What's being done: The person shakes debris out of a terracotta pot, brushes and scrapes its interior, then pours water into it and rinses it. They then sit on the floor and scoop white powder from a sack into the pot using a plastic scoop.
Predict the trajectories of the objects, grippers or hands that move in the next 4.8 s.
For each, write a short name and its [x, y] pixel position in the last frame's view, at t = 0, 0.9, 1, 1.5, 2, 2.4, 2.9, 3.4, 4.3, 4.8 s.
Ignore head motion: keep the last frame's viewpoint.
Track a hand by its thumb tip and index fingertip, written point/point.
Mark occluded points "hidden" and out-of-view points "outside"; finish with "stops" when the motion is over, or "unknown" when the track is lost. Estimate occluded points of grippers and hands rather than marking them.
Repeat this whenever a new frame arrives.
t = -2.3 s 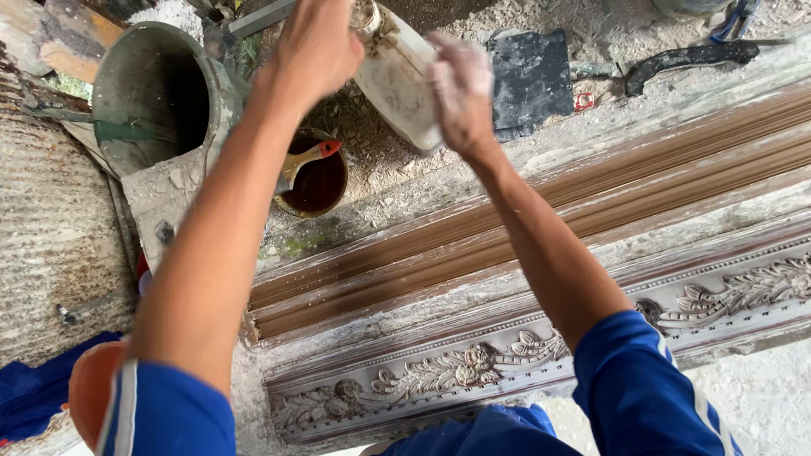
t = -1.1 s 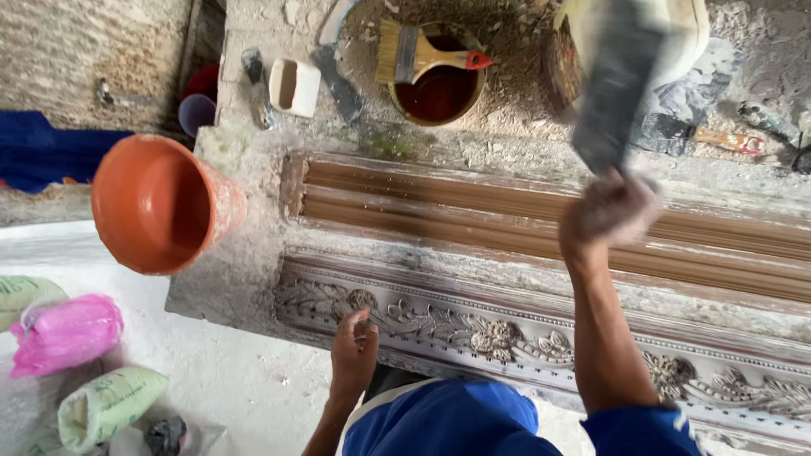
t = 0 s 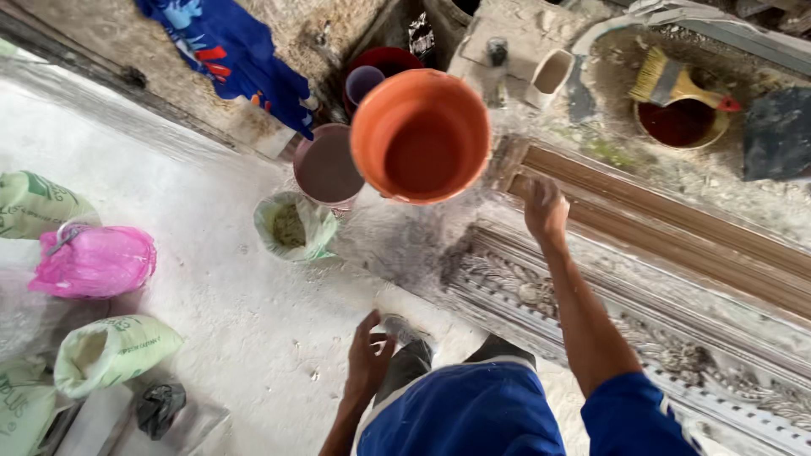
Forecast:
small white plastic container: [549, 77] [500, 119] [397, 185] [227, 267] [287, 255] [286, 258] [285, 247] [283, 254] [267, 258] [412, 247]
left hand: [391, 338]/[373, 312] [290, 225]/[281, 194] [284, 229]/[281, 185] [229, 272]/[248, 257] [290, 248]/[292, 249] [296, 250]/[293, 249] [294, 240]/[297, 248] [286, 234]/[290, 246] [268, 230]/[268, 246] [238, 257]/[237, 251]
right hand: [532, 174]/[539, 168] [501, 171]/[510, 168] [398, 236]/[415, 220] [232, 260]/[249, 248] [295, 242]/[305, 249] [297, 244]/[298, 255] [299, 249]/[317, 248] [292, 240]/[305, 245] [266, 259]/[278, 259] [414, 262]/[428, 262]

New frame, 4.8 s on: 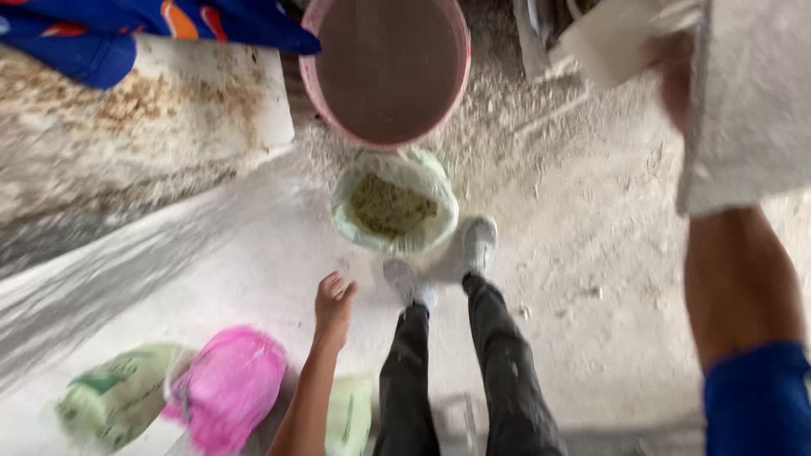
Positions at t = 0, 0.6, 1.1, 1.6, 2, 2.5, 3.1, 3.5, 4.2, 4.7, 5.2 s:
orange bucket-like pot: hidden hidden hidden hidden hidden hidden hidden hidden [422, 140] [388, 185] [380, 142]
small white plastic container: [615, 41] [412, 313] [427, 380] outside outside outside hidden hidden hidden hidden hidden
left hand: [353, 276]/[341, 269] [391, 287]/[385, 260] [413, 325]/[408, 300] [455, 304]/[430, 263] [543, 278]/[514, 273] [796, 164]/[683, 122] [753, 9]/[622, 47] outside [438, 276]/[403, 245] [418, 299]/[399, 281] [409, 260]/[394, 258]
right hand: [636, 62]/[659, 42] [477, 249]/[454, 242] [466, 346]/[436, 316] outside outside outside unknown

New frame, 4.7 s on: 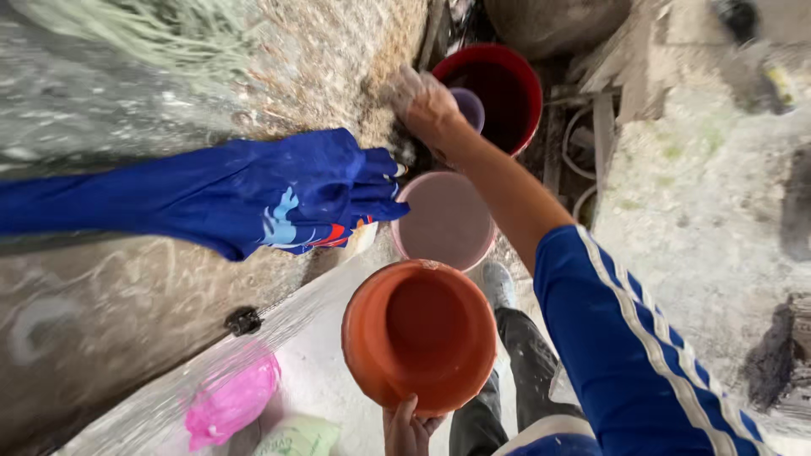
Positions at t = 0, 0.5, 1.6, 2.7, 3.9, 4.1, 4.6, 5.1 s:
orange bucket-like pot: [419, 337] [423, 309] [446, 243] [432, 233] [422, 271] stops
purple water dipper: [465, 110] [465, 110] [460, 119] [460, 166] [502, 102] [502, 100] [481, 103] [474, 155]
left hand: [411, 392]/[403, 374] [413, 366]/[405, 357] [435, 299]/[432, 292] [430, 265]/[409, 245] [423, 315]/[412, 298] [420, 322]/[417, 308] [420, 318]/[416, 305] [425, 304]/[411, 282]
right hand: [405, 103]/[384, 83] [441, 92]/[446, 80] [477, 140]/[490, 135] [484, 191]/[505, 177] [501, 151]/[514, 134] [509, 140]/[519, 113] [498, 128]/[499, 140] [506, 190]/[515, 195]

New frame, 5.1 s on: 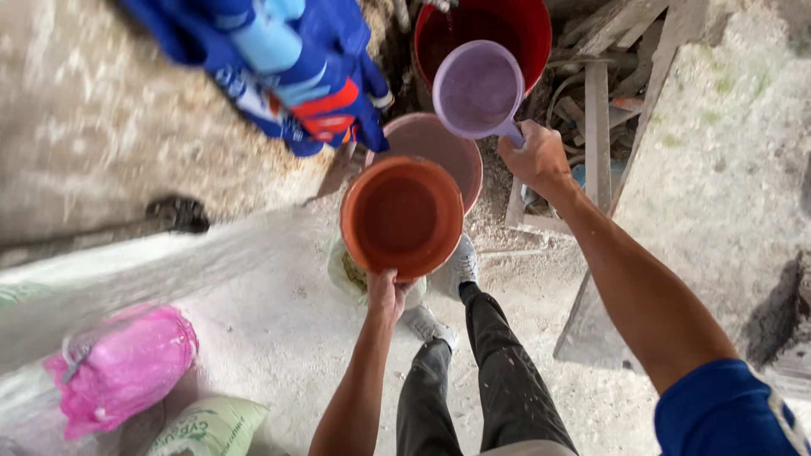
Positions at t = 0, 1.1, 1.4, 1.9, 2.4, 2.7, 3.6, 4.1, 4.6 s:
orange bucket-like pot: [402, 219] [389, 219] [397, 220] [397, 220] [376, 265] [329, 361] [182, 394] [169, 399] [169, 399]
purple water dipper: [478, 90] [444, 200] [482, 135] [463, 53] [463, 53] hidden hidden hidden hidden
open green sack of white powder: [209, 431] [209, 431] [209, 431] [209, 431] [209, 431] [209, 431] [209, 431] [209, 431] outside
left hand: [398, 262]/[381, 237] [395, 264]/[381, 240] [394, 264]/[377, 240] [391, 260]/[381, 244] [353, 291]/[354, 299] [310, 384]/[314, 381] [203, 407]/[218, 402] [262, 429]/[269, 419] outside
right hand: [506, 136]/[512, 145] [464, 256]/[470, 241] [472, 200]/[485, 181] [437, 109]/[454, 99] [396, 208]/[409, 198] [365, 281]/[379, 268] [190, 347]/[202, 334] [181, 388]/[183, 374] outside/[152, 436]

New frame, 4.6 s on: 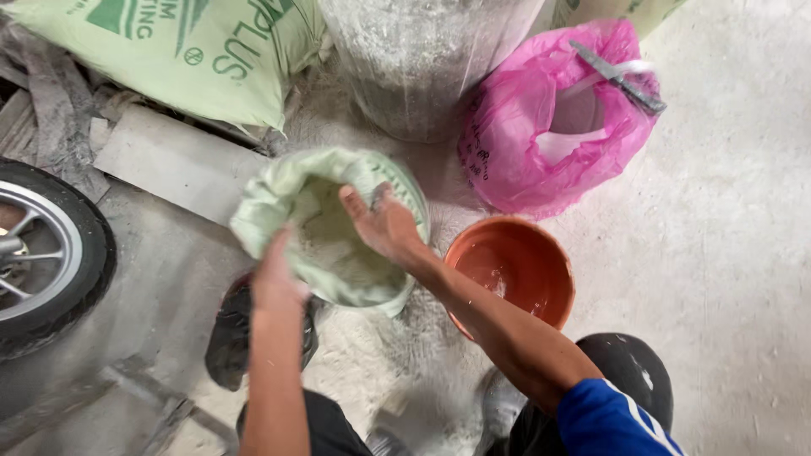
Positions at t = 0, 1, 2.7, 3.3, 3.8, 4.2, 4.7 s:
open green sack of white powder: [332, 228] [367, 235] [372, 220] [374, 212] [367, 213] stops
flat powder-covered plastic scoop: hidden hidden hidden [367, 217] [388, 239] [393, 211] [462, 242]
left hand: [290, 230]/[307, 231] [318, 289]/[317, 285] [341, 176]/[330, 155] [340, 263]/[328, 265] [351, 263]/[340, 268] [396, 264]/[415, 262] [368, 273]/[383, 274]
right hand: [353, 184]/[393, 181] [439, 246]/[412, 244] [396, 257]/[390, 255] [347, 219]/[355, 206] [369, 218]/[355, 229] [392, 179]/[368, 177] [439, 220]/[432, 215]

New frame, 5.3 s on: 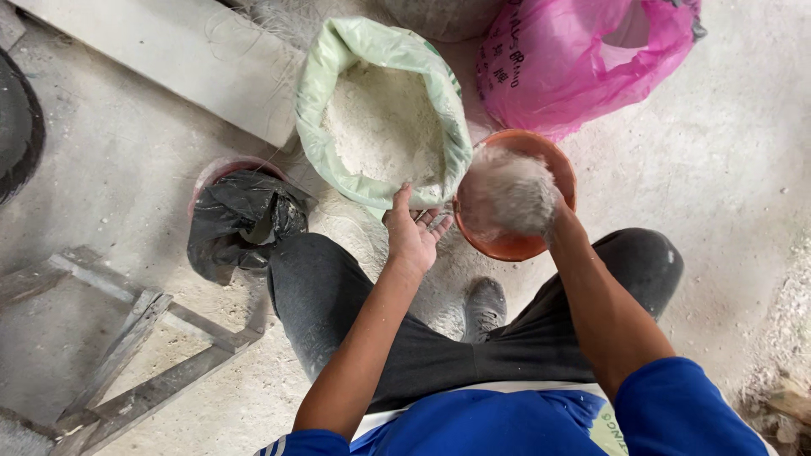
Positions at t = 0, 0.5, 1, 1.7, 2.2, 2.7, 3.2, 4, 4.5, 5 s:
flat powder-covered plastic scoop: [509, 193] [529, 166] [409, 87] [393, 137] [473, 147] [513, 193] [521, 184] [393, 152] [404, 143] [483, 160]
left hand: [403, 187]/[412, 189] [378, 181]/[383, 188] [360, 157]/[343, 171] [353, 159]/[350, 162] [355, 157]/[338, 169] [305, 105]/[308, 114] [342, 118]/[303, 127] [339, 129]/[332, 128] [339, 128]/[327, 130] [404, 175]/[392, 183]
right hand: [494, 188]/[498, 181] [508, 157]/[522, 147] [394, 80]/[395, 69] [383, 110]/[361, 107] [474, 117]/[456, 106] [502, 179]/[502, 175] [513, 171]/[525, 162] [376, 155]/[371, 151] [397, 111]/[369, 126] [480, 124]/[455, 135]

